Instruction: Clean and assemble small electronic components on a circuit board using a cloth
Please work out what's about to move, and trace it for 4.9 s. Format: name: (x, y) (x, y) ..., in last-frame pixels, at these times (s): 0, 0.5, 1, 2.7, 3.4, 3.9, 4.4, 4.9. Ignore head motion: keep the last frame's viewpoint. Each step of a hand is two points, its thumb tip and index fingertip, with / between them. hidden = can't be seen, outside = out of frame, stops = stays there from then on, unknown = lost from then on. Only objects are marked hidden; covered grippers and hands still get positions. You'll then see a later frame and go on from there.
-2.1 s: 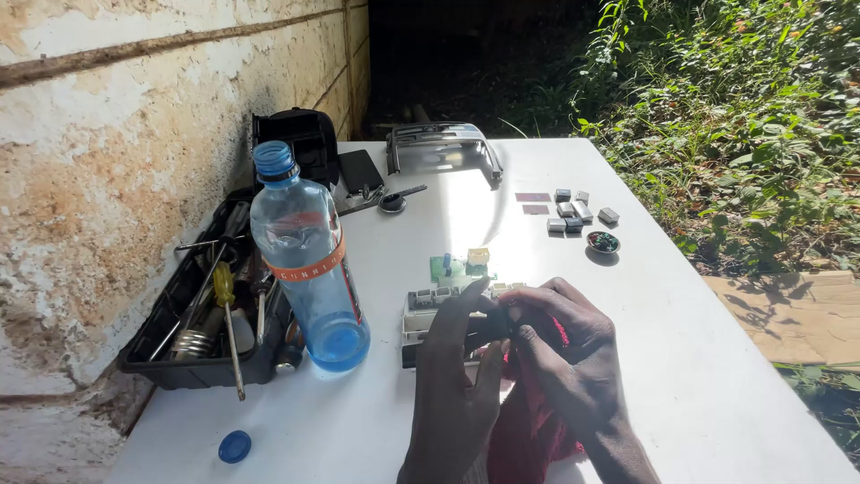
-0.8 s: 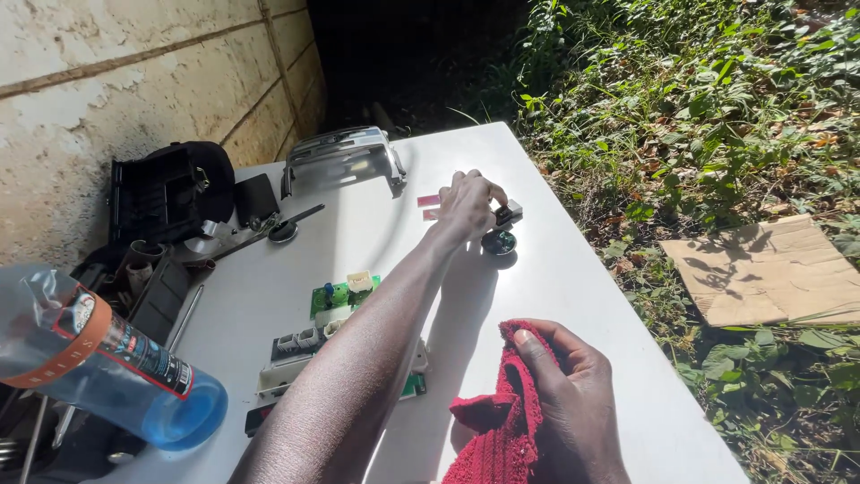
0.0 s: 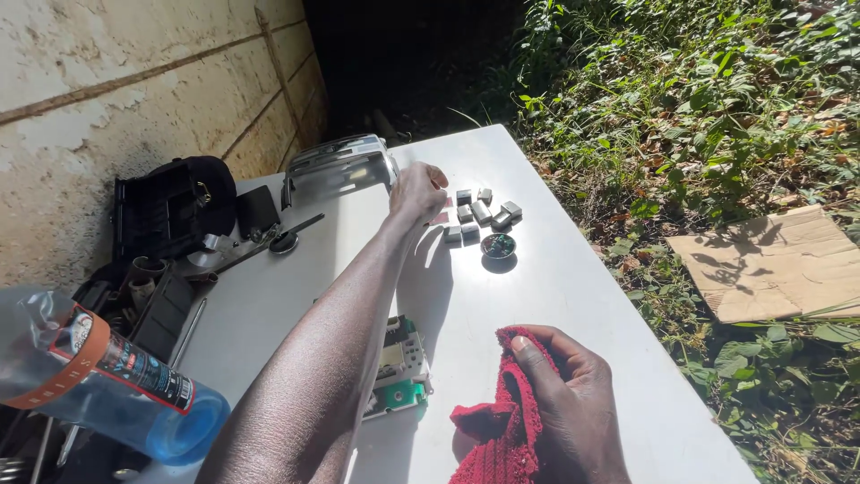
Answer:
red knitted cloth: (503, 423) (501, 422) (501, 449) outside outside outside outside outside
left hand: (428, 201)/(445, 186) (437, 203)/(449, 198) (461, 182)/(469, 180) unknown
right hand: (513, 340)/(499, 339) (510, 341)/(494, 341) (518, 335)/(503, 331) outside outside outside/(303, 469) (500, 400)/(491, 380) (470, 426)/(460, 391)

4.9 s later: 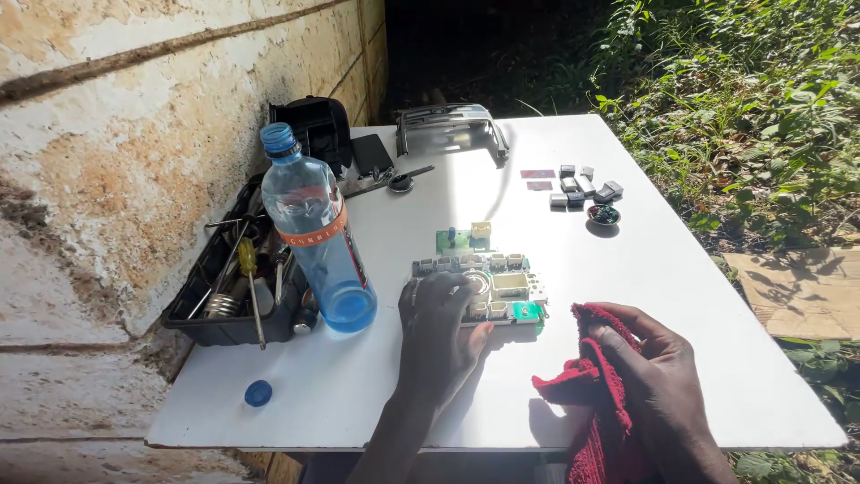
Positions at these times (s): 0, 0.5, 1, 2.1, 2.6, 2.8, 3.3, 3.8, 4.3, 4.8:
red knitted cloth: (597, 397) (599, 384) (595, 369) (591, 346) (593, 351) (590, 350) (588, 350) (590, 350) (620, 378) outside
long grey button cap: (585, 186) (585, 186) (585, 186) (585, 186) (585, 186) (585, 186) (585, 186) (586, 193) (592, 234) (421, 442)
left hand: (491, 328)/(477, 292) (492, 323)/(489, 298) (548, 206)/(568, 187) (549, 172)/(561, 169) (544, 174)/(559, 171) (553, 176)/(569, 172) (577, 171)/(589, 164) (593, 200)/(588, 182) (592, 261)/(592, 215) (431, 479)/(418, 403)
right hand: (594, 329)/(584, 306) (594, 321)/(581, 304) (603, 318)/(585, 307) (589, 342)/(578, 323) (591, 343)/(582, 325) (589, 344)/(575, 329) (588, 343)/(573, 325) (590, 341)/(578, 323) (628, 323)/(610, 306) (451, 446)/(446, 413)

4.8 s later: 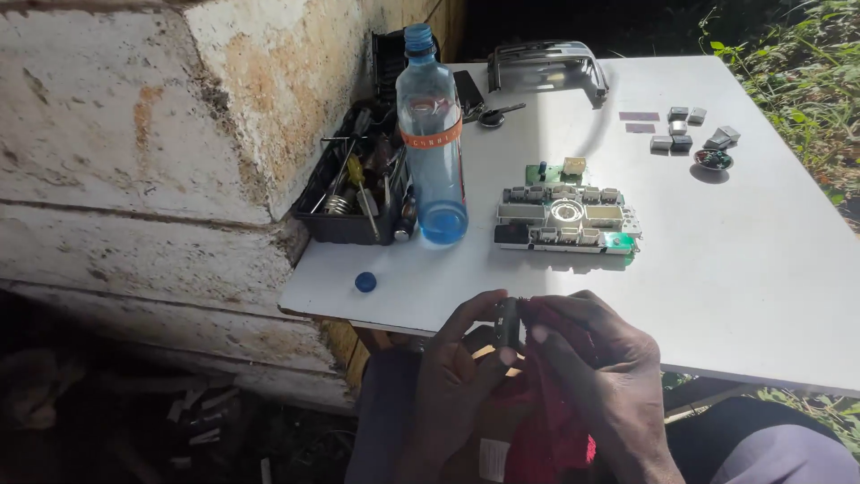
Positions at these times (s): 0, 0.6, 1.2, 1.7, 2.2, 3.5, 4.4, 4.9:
red knitted cloth: (551, 417) (522, 423) (532, 410) (535, 417) (532, 433) (544, 410) (618, 296) (614, 264)
long grey button cap: (508, 324) (488, 340) (501, 337) (509, 343) (521, 347) (519, 320) (583, 179) (572, 180)
left hand: (516, 351)/(505, 297) (497, 361)/(495, 318) (516, 365)/(498, 311) (528, 372)/(504, 316) (538, 380)/(504, 323) (529, 347)/(518, 299) (587, 203)/(592, 164) (569, 195)/(580, 180)
right hand: (533, 331)/(529, 307) (514, 346)/(512, 333) (523, 335)/(513, 322) (512, 380)/(514, 350) (548, 368)/(537, 362) (537, 316)/(527, 312) (596, 197)/(580, 196) (594, 174)/(592, 172)

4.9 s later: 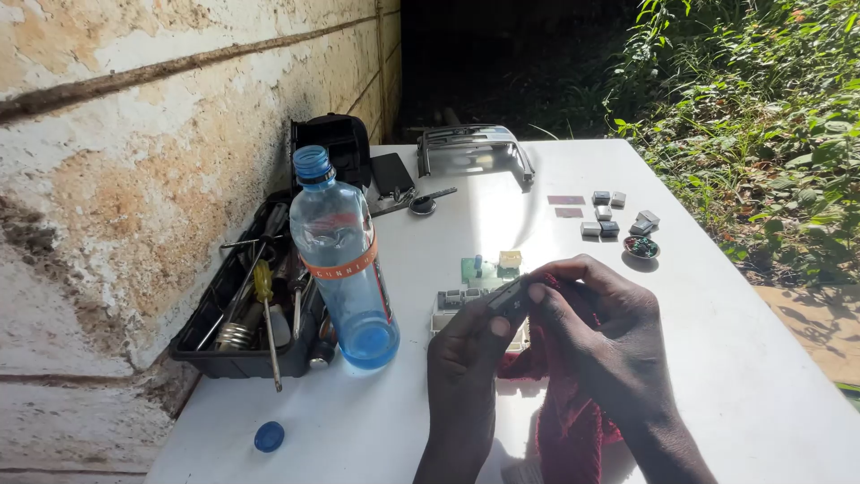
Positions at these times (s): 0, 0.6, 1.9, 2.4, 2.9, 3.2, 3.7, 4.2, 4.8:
red knitted cloth: (567, 403) (549, 420) (546, 421) (547, 424) (544, 436) (541, 444) (552, 436) (551, 435) (527, 418)
long grey button cap: (509, 298) (493, 309) (507, 321) (509, 325) (505, 327) (494, 325) (514, 327) (505, 339) (498, 339)
left hand: (507, 317)/(519, 293) (487, 311)/(485, 290) (510, 322)/(516, 329) (510, 326)/(508, 344) (500, 337)/(508, 347) (499, 332)/(494, 360) (503, 343)/(521, 335) (497, 319)/(520, 317) (489, 322)/(508, 325)
right hand: (532, 289)/(530, 287) (518, 307)/(514, 307) (523, 306)/(518, 309) (522, 313)/(522, 321) (521, 310)/(514, 316) (505, 334)/(497, 336) (526, 310)/(519, 309) (512, 319)/(504, 311) (503, 310)/(509, 326)

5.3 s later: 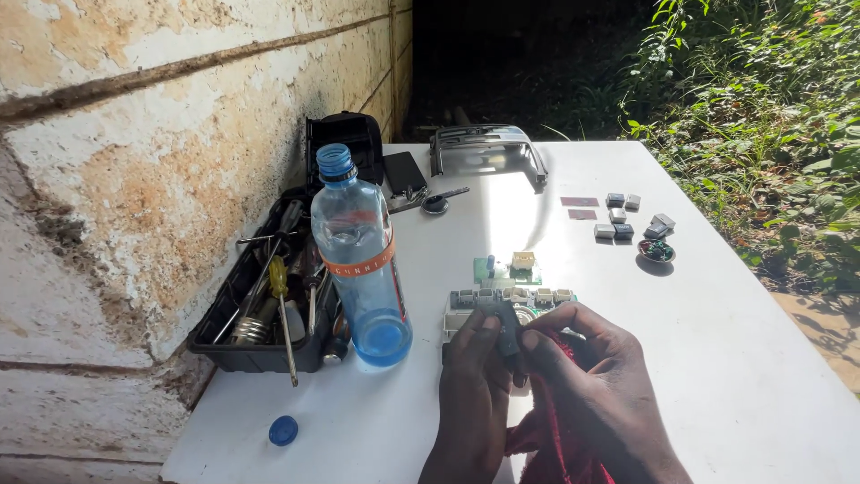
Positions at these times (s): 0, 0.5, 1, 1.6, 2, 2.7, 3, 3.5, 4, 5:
red knitted cloth: (554, 428) (550, 444) (559, 432) (549, 418) (563, 422) (567, 401) (582, 381) (569, 354) (565, 354) (572, 364)
long grey button cap: (505, 329) (510, 334) (540, 342) (524, 339) (561, 343) (548, 328) (612, 223) (636, 198) (634, 216) (634, 216)
small grey button cap: (617, 215) (617, 215) (617, 215) (617, 215) (617, 215) (617, 215) (617, 215) (617, 215) (617, 215) (639, 188)
left hand: (492, 321)/(501, 314) (502, 324)/(513, 311) (532, 329)/(545, 339) (509, 325)/(528, 330) (537, 330)/(553, 321) (522, 326)/(541, 312) (527, 332)/(551, 313) (527, 333)/(552, 319) (520, 329)/(548, 320) (542, 326)/(553, 320)
right hand: (521, 331)/(525, 347) (530, 327)/(531, 341) (548, 310)/(544, 313) (557, 287)/(554, 293) (564, 283)/(531, 299) (563, 358)/(537, 296) (625, 254)/(608, 205) (658, 209)/(636, 194) (645, 209)/(634, 199) (647, 201)/(641, 185)

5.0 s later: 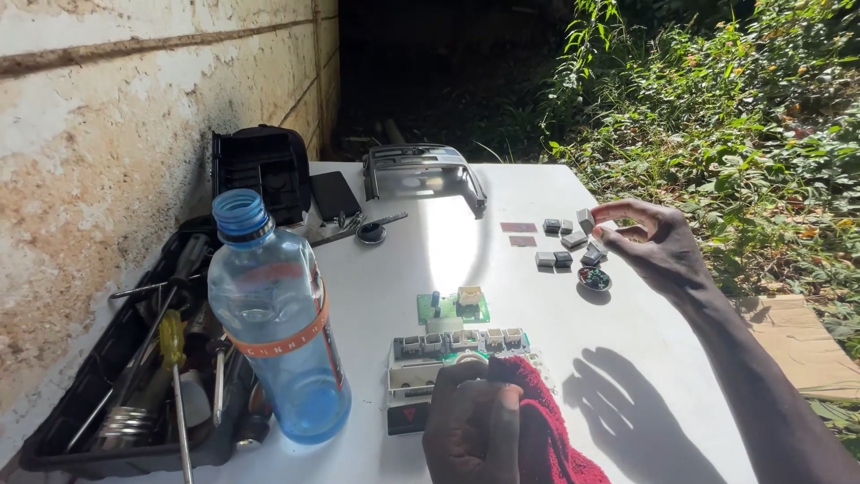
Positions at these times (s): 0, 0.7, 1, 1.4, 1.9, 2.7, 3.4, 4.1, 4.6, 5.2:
red knitted cloth: (540, 428) outside (539, 475) outside outside outside outside outside outside outside
small grey button cap: (586, 219) (508, 382) (496, 381) (490, 386) (511, 389) (498, 392) (509, 391) (518, 396) (516, 399) (526, 403)
left hand: (505, 384)/(516, 376) (511, 406)/(516, 388) (491, 387)/(500, 378) (492, 382)/(498, 348) (499, 445)/(532, 423) (491, 406)/(522, 397) (487, 380)/(531, 368) (499, 385)/(517, 385) (502, 384)/(520, 424) (511, 382)/(509, 450)
right hand: (595, 233)/(588, 217) (541, 394)/(512, 375) (516, 459)/(503, 404) (579, 411)/(594, 373) (531, 417)/(522, 408) (512, 459)/(504, 457) (534, 422)/(528, 402) (554, 396)/(545, 389) (531, 435)/(525, 435) (550, 422)/(542, 415)

